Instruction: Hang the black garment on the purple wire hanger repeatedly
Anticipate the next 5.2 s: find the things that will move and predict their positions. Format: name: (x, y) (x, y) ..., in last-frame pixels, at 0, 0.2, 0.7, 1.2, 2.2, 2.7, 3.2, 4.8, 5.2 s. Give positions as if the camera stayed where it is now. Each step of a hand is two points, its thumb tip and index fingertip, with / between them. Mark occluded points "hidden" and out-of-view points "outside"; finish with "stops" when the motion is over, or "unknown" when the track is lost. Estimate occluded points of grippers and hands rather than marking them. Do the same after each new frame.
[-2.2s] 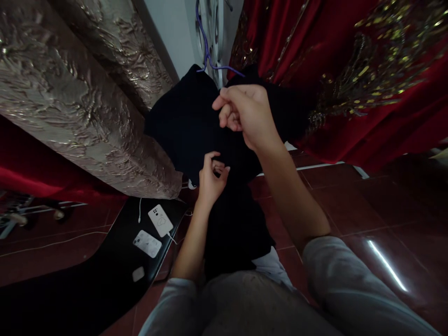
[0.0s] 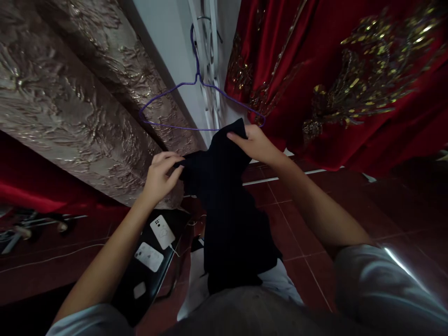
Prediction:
black garment: (230, 203) (227, 201) (230, 204) (230, 196) (229, 187) (233, 174) (234, 170) (229, 184) (228, 181)
purple wire hanger: (199, 97) (199, 97) (199, 97) (211, 100) (209, 96) (209, 89) (213, 88) (248, 92) (231, 77)
left hand: (182, 167)/(183, 162) (188, 174)/(187, 170) (179, 184)/(177, 185) (154, 159)/(156, 161) (165, 119)/(168, 110) (171, 108)/(171, 103) (176, 113)/(175, 118) (155, 133)/(182, 137) (178, 149)/(178, 143)
right hand: (226, 135)/(231, 142) (235, 115)/(234, 125) (230, 130)/(235, 139) (248, 128)/(260, 139) (263, 128)/(260, 117) unknown

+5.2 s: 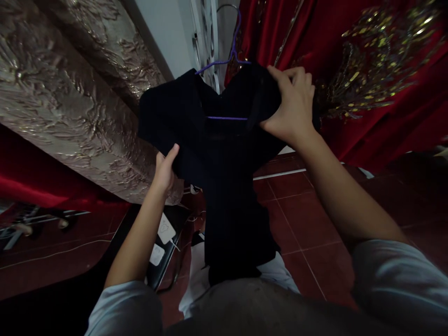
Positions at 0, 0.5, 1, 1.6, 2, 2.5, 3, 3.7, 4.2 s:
black garment: (228, 175) (227, 179) (222, 175) (229, 171) (229, 166) (232, 173) (229, 189) (237, 216) (230, 196)
purple wire hanger: (231, 71) (214, 82) (223, 86) stops
left hand: (178, 144)/(178, 138) (186, 156)/(175, 145) (191, 180)/(186, 175) (224, 186)/(224, 192) (234, 178)/(235, 182) (234, 113)/(226, 115) (175, 133)/(179, 140) (242, 153)/(245, 152) (192, 179)/(191, 177)
right hand: (254, 113)/(267, 67) (257, 132)/(254, 81) (227, 164)/(232, 164) (223, 182)/(225, 193) (233, 95)/(227, 113) (232, 112)/(233, 128) (206, 158)/(216, 166) (226, 171)/(227, 171) (232, 125)/(229, 117)

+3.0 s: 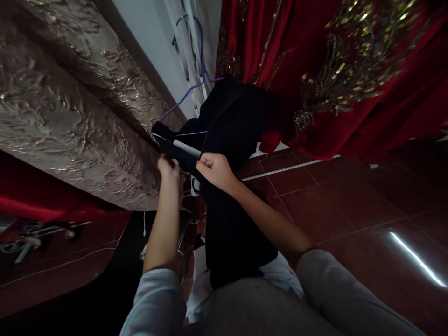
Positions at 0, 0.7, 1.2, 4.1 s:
black garment: (225, 191) (231, 220) (226, 198) (231, 169)
purple wire hanger: (204, 90) (204, 90) (204, 90) (208, 50)
left hand: (168, 138)/(173, 145) (231, 156)/(235, 154) (188, 183)/(188, 181) (176, 99)/(166, 84)
right hand: (198, 162)/(209, 170) (218, 174)/(220, 174) (223, 127)/(218, 119) (299, 78)/(292, 86)

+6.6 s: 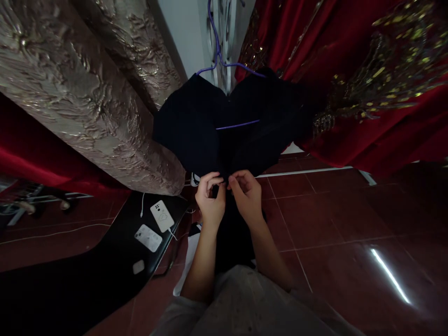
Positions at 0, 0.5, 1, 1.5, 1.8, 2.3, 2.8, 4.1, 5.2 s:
black garment: (227, 168) (229, 168) (229, 168) (233, 163) (238, 162) (232, 166) (235, 162) (235, 205) (232, 185)
left hand: (222, 182)/(218, 175) (222, 183)/(226, 178) (223, 183)/(226, 179) (228, 177)/(230, 176) (236, 168)/(232, 158) (211, 96)/(207, 93) (183, 145)/(186, 144) (233, 167)/(228, 178) (166, 137)/(164, 146)
right hand: (229, 178)/(230, 181) (228, 180)/(229, 186) (232, 177)/(228, 184) (241, 84)/(235, 106) (241, 95)/(238, 115) (234, 137)/(238, 149) (227, 167)/(229, 178) (238, 155)/(240, 160) (260, 116)/(276, 126)

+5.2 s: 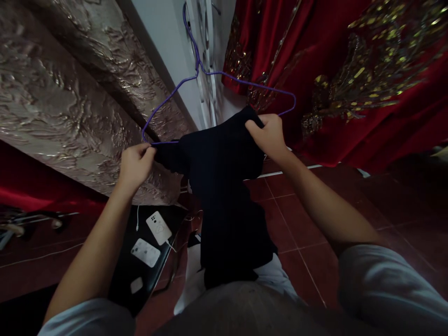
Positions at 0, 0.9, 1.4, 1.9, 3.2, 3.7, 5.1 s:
black garment: (225, 194) (225, 189) (229, 167) (228, 168) (221, 181) (218, 180) hidden
purple wire hanger: (206, 90) (203, 87) (196, 76) (201, 77) (240, 80) (227, 78) (218, 81)
left hand: (154, 149)/(153, 158) (151, 108)/(156, 96) (140, 94)/(146, 100) (154, 100)/(157, 111) (155, 139)/(182, 148) (188, 151)/(183, 143) unknown
right hand: (248, 121)/(264, 130) (247, 129)/(247, 130) (289, 74)/(277, 86) (312, 71)/(277, 83) (265, 118)/(278, 90) (264, 118)/(276, 88) unknown

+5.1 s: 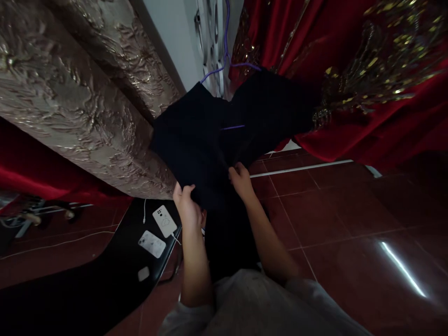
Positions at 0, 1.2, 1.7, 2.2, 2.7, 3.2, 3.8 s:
black garment: hidden (233, 176) (230, 176) (231, 192) (237, 217) (233, 191) (230, 186)
purple wire hanger: (227, 75) (227, 75) (227, 75) (227, 75) (227, 75) (227, 75) (239, 77)

